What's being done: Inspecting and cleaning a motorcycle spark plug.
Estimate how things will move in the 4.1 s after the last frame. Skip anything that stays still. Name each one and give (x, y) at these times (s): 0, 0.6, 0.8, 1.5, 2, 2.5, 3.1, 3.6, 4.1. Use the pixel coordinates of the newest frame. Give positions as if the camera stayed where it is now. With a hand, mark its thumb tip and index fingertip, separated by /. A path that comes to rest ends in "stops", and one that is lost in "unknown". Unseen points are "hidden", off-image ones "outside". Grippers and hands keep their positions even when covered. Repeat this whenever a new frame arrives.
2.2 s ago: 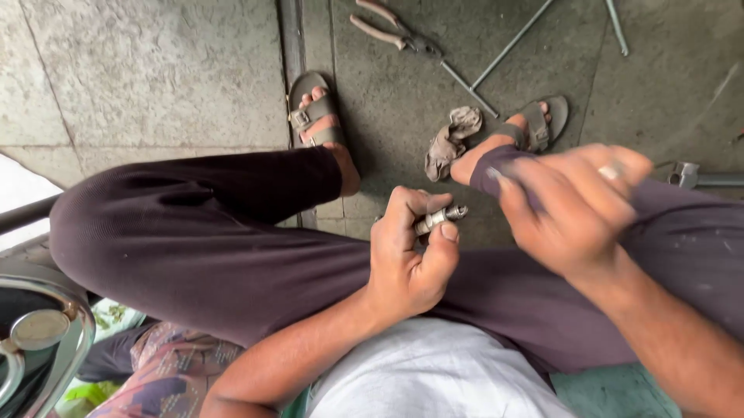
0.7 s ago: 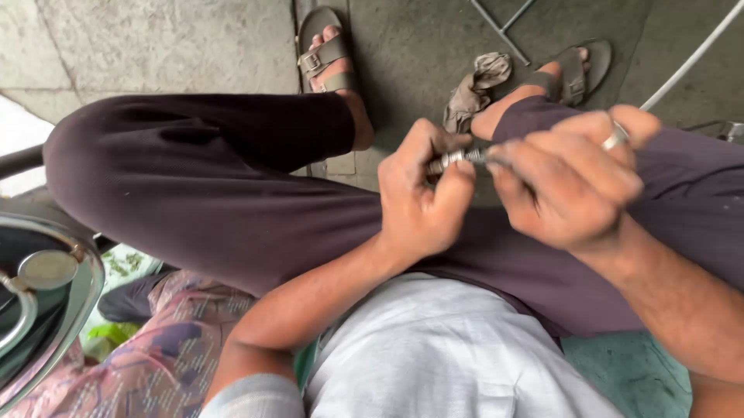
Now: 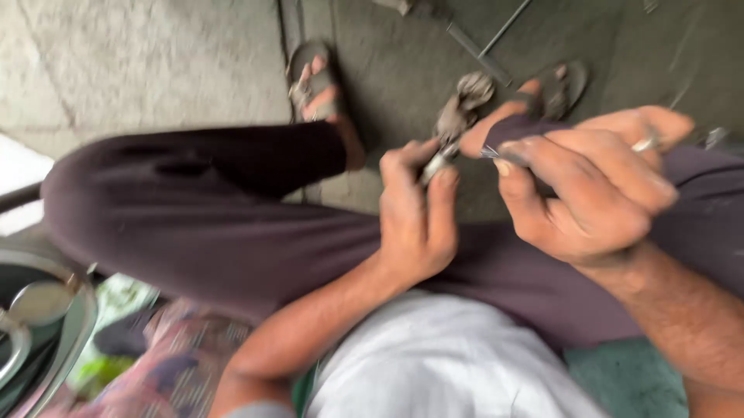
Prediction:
spark plug: (439, 161) (437, 146) (432, 165) (433, 170) (436, 158) (439, 147) (451, 149) (458, 157) (460, 155)
thin steel wire cable: (498, 154) (479, 150) (473, 147) (484, 136) (485, 154) (486, 149) (485, 151) (497, 153) (503, 153)
left hand: (447, 170)/(431, 141) (447, 162)/(427, 141) (442, 170)/(424, 150) (436, 173)/(424, 151) (441, 171)/(432, 148) (433, 157)/(440, 139) (449, 156)/(455, 134) (466, 170)/(460, 139) (471, 172)/(455, 141)
right hand: (502, 144)/(502, 133) (485, 147)/(486, 138) (459, 149)/(474, 139) (488, 142)/(493, 135) (488, 145)/(493, 140) (491, 149)/(504, 143) (491, 153)/(505, 147) (492, 161)/(504, 151) (488, 161)/(498, 157)

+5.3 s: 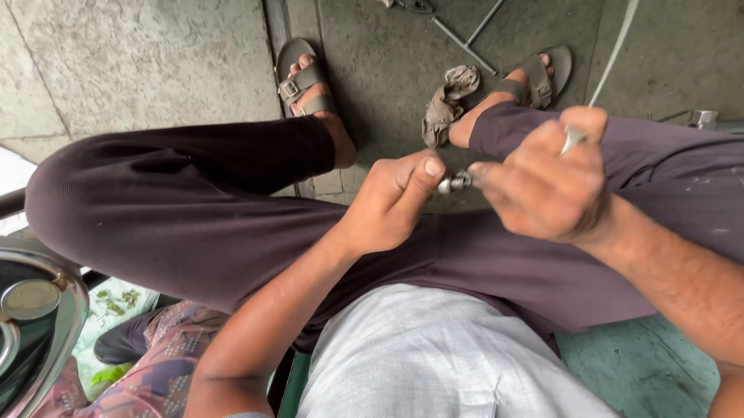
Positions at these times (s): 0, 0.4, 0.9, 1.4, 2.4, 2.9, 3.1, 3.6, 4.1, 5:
spark plug: (453, 182) (458, 175) (453, 174) (464, 191) (433, 171) (414, 185) (366, 115) (373, 98) outside outside
thin steel wire cable: (599, 87) (510, 166) (507, 175) (566, 123) (489, 155) (473, 176) (486, 106) (475, 140) (470, 156) (588, 103)
left hand: (437, 165)/(430, 189) (468, 194)/(451, 160) (462, 190)/(449, 169) (447, 186)/(447, 202) (444, 194)/(425, 163) (427, 198)/(413, 173) (373, 150)/(366, 134) (389, 129)/(377, 85) outside outside
right hand: (476, 179)/(482, 172) (495, 180)/(499, 177) (494, 181)/(506, 177) (497, 180)/(494, 175) (474, 171)/(473, 165) (454, 188)/(459, 180) (473, 114)/(464, 101) (393, 217)/(409, 203) (382, 228)/(414, 228) (553, 128)/(572, 90)

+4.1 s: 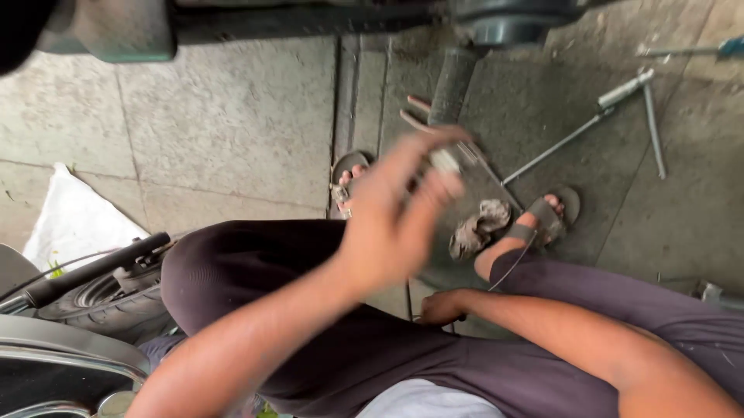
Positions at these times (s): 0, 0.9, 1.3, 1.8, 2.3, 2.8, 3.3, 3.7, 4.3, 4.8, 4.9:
spark plug: (444, 164) (396, 50) (406, 57) (404, 106) (382, 57) (397, 30) (398, 25) (403, 31) (405, 21) stops
thin steel wire cable: (507, 273) (648, 309) (603, 307) (542, 297) (479, 287) (493, 274) (487, 274) (490, 274) (487, 274) stops
left hand: (454, 185)/(455, 146) (411, 60)/(394, 26) (423, 63)/(404, 31) (421, 106)/(404, 79) (400, 64)/(386, 35) (413, 37)/(389, 4) (413, 32)/outside (419, 37)/outside (417, 29)/outside stops
right hand: (417, 329)/(446, 332) (617, 326)/(631, 288) (589, 318)/(600, 285) (496, 312)/(510, 281) (479, 302)/(490, 274) (487, 287)/(501, 264) (485, 288)/(501, 267) (486, 288)/(502, 268) (485, 286)/(499, 264) stops

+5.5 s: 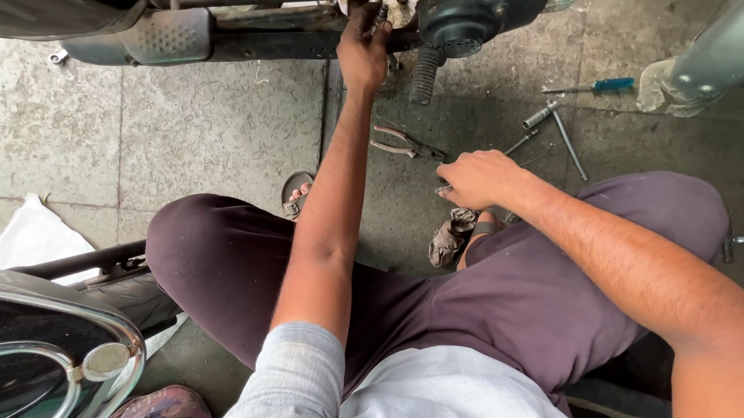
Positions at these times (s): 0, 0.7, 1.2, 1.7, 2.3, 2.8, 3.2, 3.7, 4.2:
spark plug: (378, 19) (377, 19) (479, 59) (524, 100) (521, 104) (510, 110) (507, 109) stops
thin steel wire cable: (445, 189) (504, 143) (579, 82) (566, 100) (559, 106) (554, 105) (539, 99) (547, 96) (548, 97)
left hand: (385, 23)/(375, 0) (386, 28)/(374, 4) (477, 68)/(490, 45) (512, 90)/(527, 90) (522, 109)/(528, 97) (517, 118)/(513, 99) (497, 95)/(511, 117) (504, 101)/(511, 110) (500, 115)/(506, 96)
right hand: (445, 195)/(455, 183) (445, 184)/(448, 158) (600, 80)/(566, 67) (574, 103)/(581, 103) (562, 113)/(570, 109) (542, 111)/(549, 109) (547, 105)/(552, 99) (548, 104)/(553, 98) (536, 119)/(534, 106)

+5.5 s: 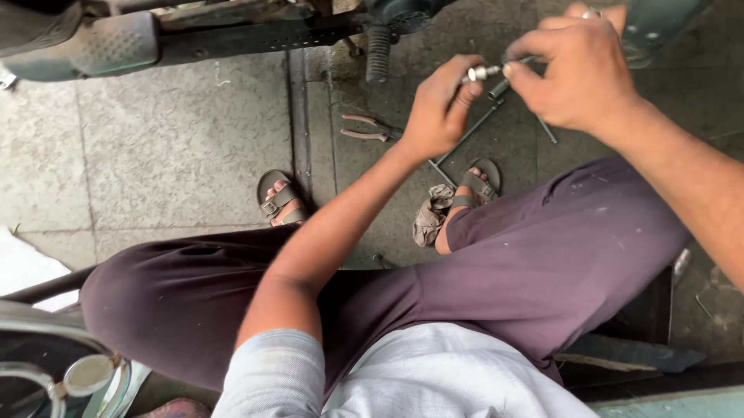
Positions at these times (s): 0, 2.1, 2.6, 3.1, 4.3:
spark plug: (480, 73) (499, 102) (499, 97) (496, 81) (487, 100)
thin steel wire cable: (517, 62) hidden hidden (548, 42) (536, 73)
left hand: (480, 82)/(480, 63) (492, 119)/(501, 78) (498, 113)/(500, 92) (482, 86)/(502, 109) (486, 119)/(488, 90)

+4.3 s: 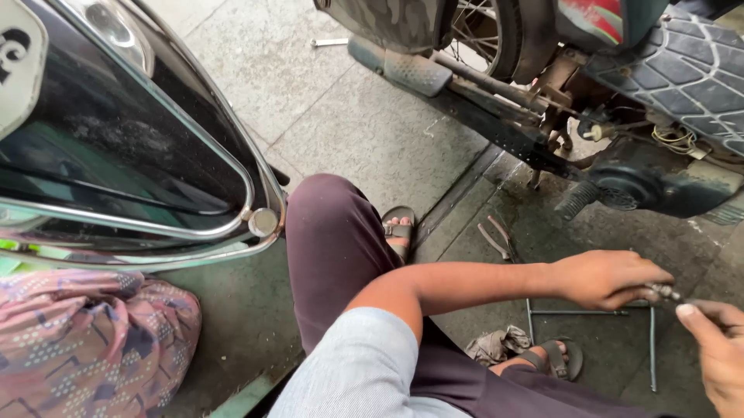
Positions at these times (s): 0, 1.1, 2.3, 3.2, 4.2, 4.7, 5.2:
spark plug: (663, 290) hidden (675, 300) (661, 301) (654, 298) (669, 306) (636, 306)
thin steel wire cable: (697, 309) hidden outside outside (625, 373) (689, 333) (678, 337)
left hand: (649, 302)/(670, 284) (652, 302)/(667, 286) (673, 296)/(646, 301) (661, 295)/(641, 295) (646, 309)/(661, 294) (667, 306)/(667, 296) (645, 295)/(623, 298)

